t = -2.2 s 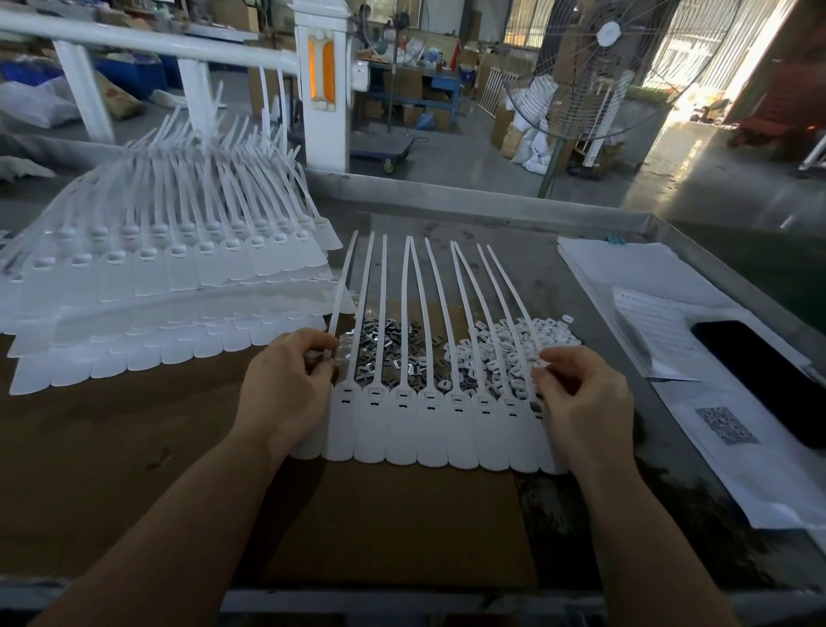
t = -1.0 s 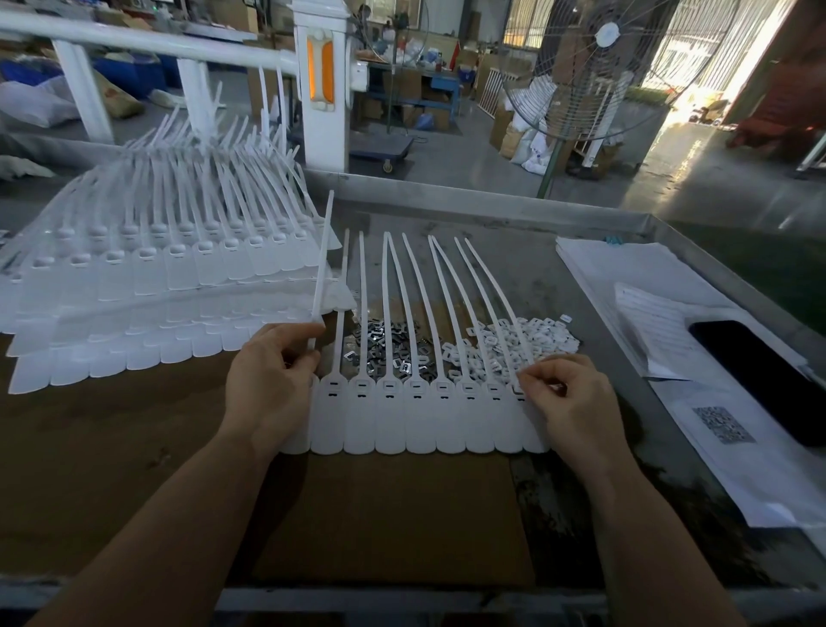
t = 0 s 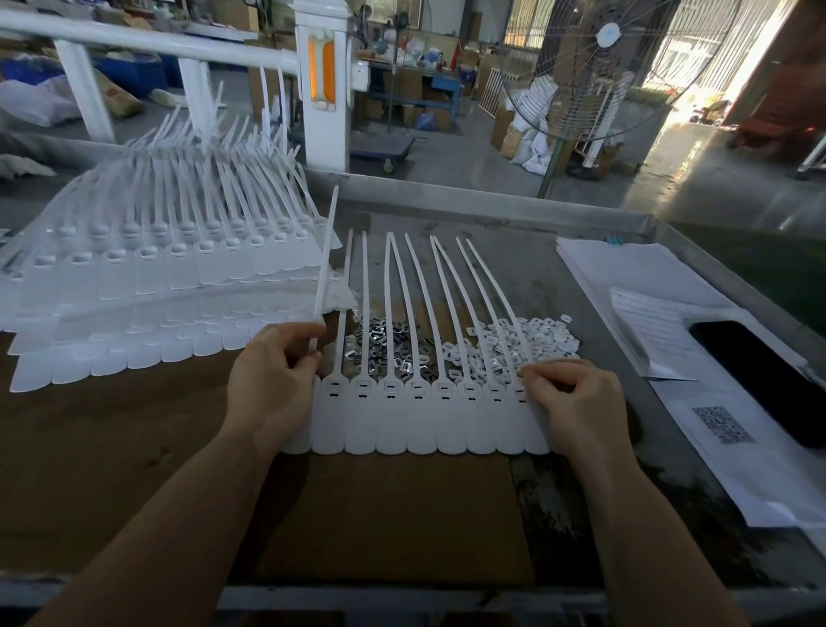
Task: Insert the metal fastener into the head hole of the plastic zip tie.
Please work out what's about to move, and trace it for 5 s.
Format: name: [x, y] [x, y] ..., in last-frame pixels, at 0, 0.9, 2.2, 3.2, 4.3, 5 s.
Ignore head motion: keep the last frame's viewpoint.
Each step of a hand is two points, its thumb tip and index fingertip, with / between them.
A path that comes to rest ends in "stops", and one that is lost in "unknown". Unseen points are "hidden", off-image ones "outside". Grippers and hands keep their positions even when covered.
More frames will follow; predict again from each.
right hand: [522, 371]/[520, 365] [562, 397]/[522, 388] [551, 381]/[524, 371] [515, 350]/[507, 340] [516, 348]/[515, 342] [546, 345]/[542, 349]

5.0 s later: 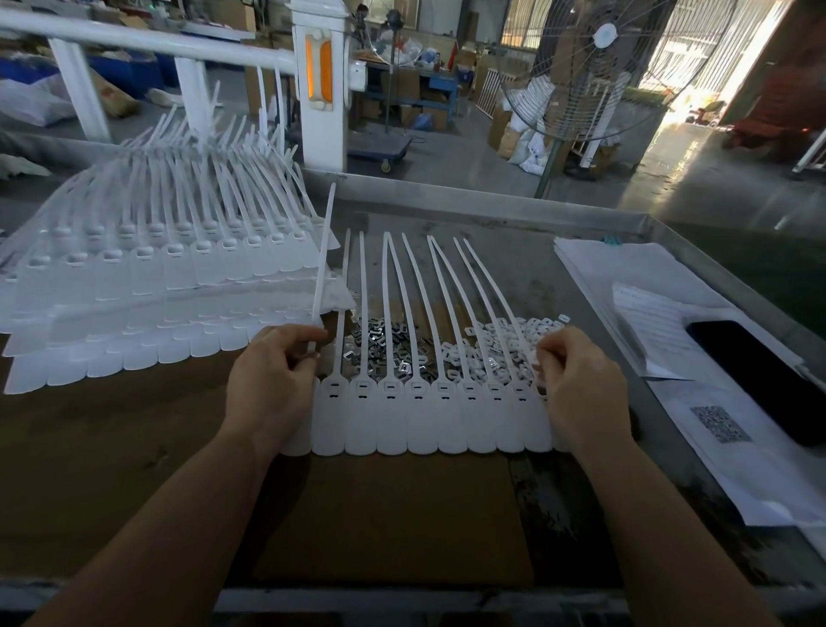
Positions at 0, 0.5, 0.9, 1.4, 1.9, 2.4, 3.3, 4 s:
row of white plastic zip ties: [417, 383] [417, 383] [418, 383] [421, 382] [418, 382] [415, 384] [417, 385] [435, 388]
right hand: [543, 346]/[540, 350] [549, 360]/[545, 357] [555, 362]/[547, 355] [550, 363]/[543, 354] [547, 382]/[541, 382] [536, 386]/[533, 377] [538, 378]/[537, 372] [531, 364]/[536, 354]

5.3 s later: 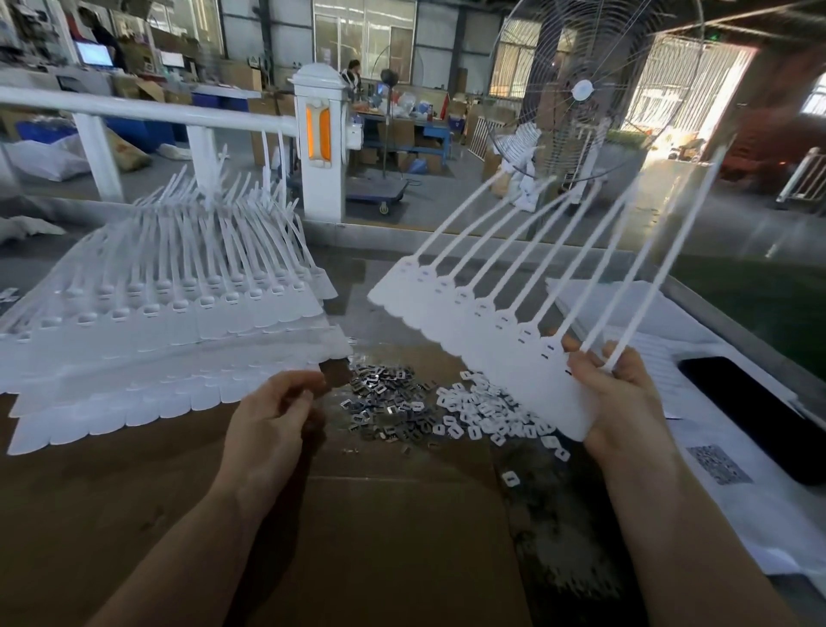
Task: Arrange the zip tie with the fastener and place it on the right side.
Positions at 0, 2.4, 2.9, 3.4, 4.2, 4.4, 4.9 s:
row of white plastic zip ties: [497, 314] [512, 326] stops
row of white plastic zip ties: [177, 291] [177, 291] [177, 291] [177, 291] [213, 278] [249, 297] [373, 328]
left hand: [308, 391]/[330, 379] [314, 398]/[320, 372] [264, 351]/[259, 330] [225, 316]/[224, 301] [266, 319]/[264, 291] [302, 343]/[296, 314] [408, 394]/[405, 364]

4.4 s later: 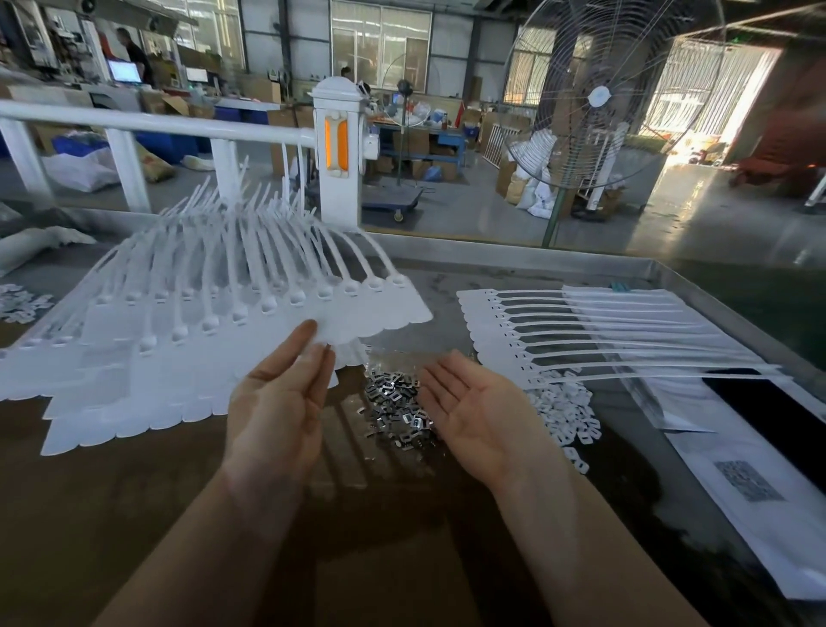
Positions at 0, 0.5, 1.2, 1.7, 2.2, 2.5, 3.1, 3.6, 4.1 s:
row of white plastic zip ties: [274, 305] [392, 336] [452, 387] [457, 391] [454, 381] stops
left hand: [322, 350]/[317, 322] [426, 401]/[423, 372] [334, 356]/[323, 351] [370, 376]/[346, 354] [365, 381]/[347, 362] [360, 385]/[346, 366] [329, 377]/[346, 358] [327, 384]/[351, 353] [349, 384]/[353, 360]
right hand: [440, 361]/[429, 357] [490, 348]/[490, 342] [558, 396]/[552, 402] [549, 392]/[573, 365] [441, 401]/[434, 391] [442, 415]/[435, 402] [395, 450]/[411, 392] [402, 439]/[415, 389] [415, 412]/[420, 391]

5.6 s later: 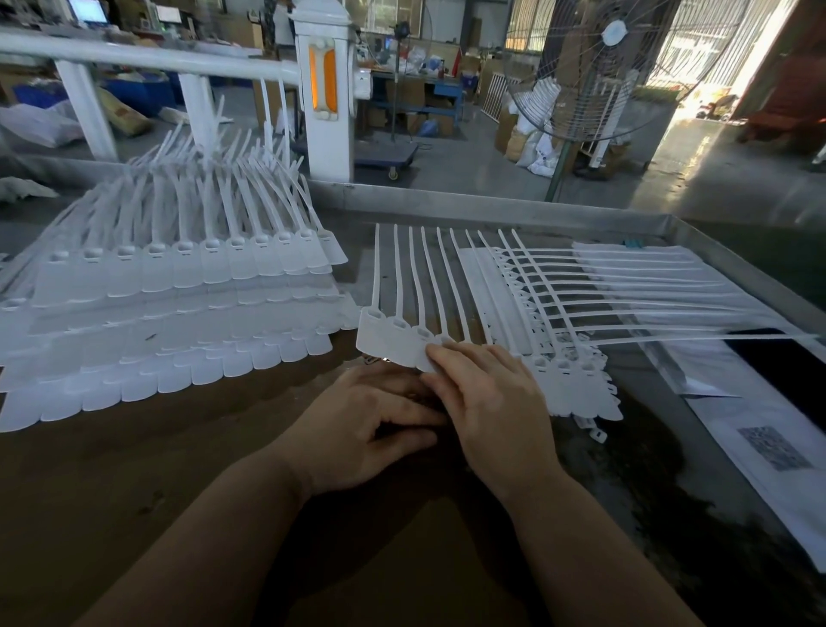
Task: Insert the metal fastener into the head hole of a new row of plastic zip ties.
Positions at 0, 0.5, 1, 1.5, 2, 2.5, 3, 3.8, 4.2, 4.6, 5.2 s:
row of white plastic zip ties: [469, 337] [468, 338] [472, 336] [473, 336] [472, 337] [471, 337] [472, 337] [466, 344] [471, 360] [472, 374] [471, 389]
left hand: [438, 432]/[457, 420] [440, 427]/[465, 390] [379, 355]/[378, 357] [416, 391]/[421, 390] [434, 406]/[448, 375] [419, 387]/[430, 368] [385, 357]/[397, 347] [358, 371]/[373, 324] [372, 352]/[375, 338] [366, 367]/[371, 339] [367, 365]/[370, 348]
right hand: [432, 367]/[433, 347] [428, 369]/[432, 347] [428, 367]/[436, 347] [433, 366]/[437, 345] [429, 371]/[439, 347] [432, 370]/[438, 347] [432, 371]/[437, 347] [448, 358]/[444, 356] [464, 355]/[459, 353] [471, 357]/[464, 375] [472, 364]/[471, 386]

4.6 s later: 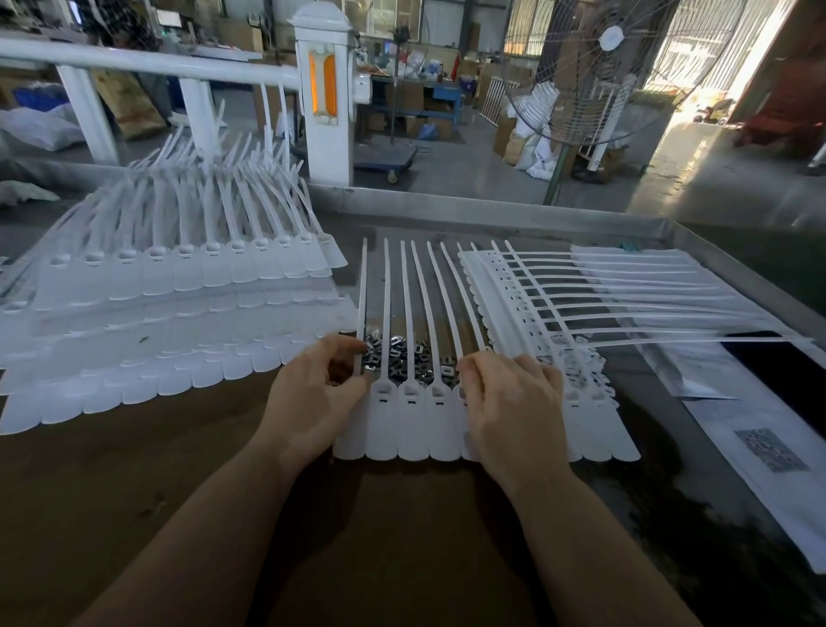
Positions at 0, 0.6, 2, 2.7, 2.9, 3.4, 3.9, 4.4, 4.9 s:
row of white plastic zip ties: [470, 376] [469, 392] [467, 397] stops
small metal fastener: hidden hidden hidden hidden hidden [428, 375] [408, 384] hidden hidden
left hand: [365, 370]/[370, 342] [366, 367]/[369, 351] [365, 374]/[377, 360] [363, 374]/[378, 362] [363, 374]/[378, 360] [372, 362]/[379, 348] [402, 390]/[413, 384] [367, 359]/[381, 357] [360, 370]/[369, 371]
right hand: [469, 359]/[462, 377] [470, 366]/[469, 388] [443, 376]/[436, 361] [443, 370]/[440, 361] [443, 367]/[442, 363] [427, 375]/[421, 368] [411, 388]/[405, 373] [429, 378]/[421, 371] [434, 377]/[426, 370]

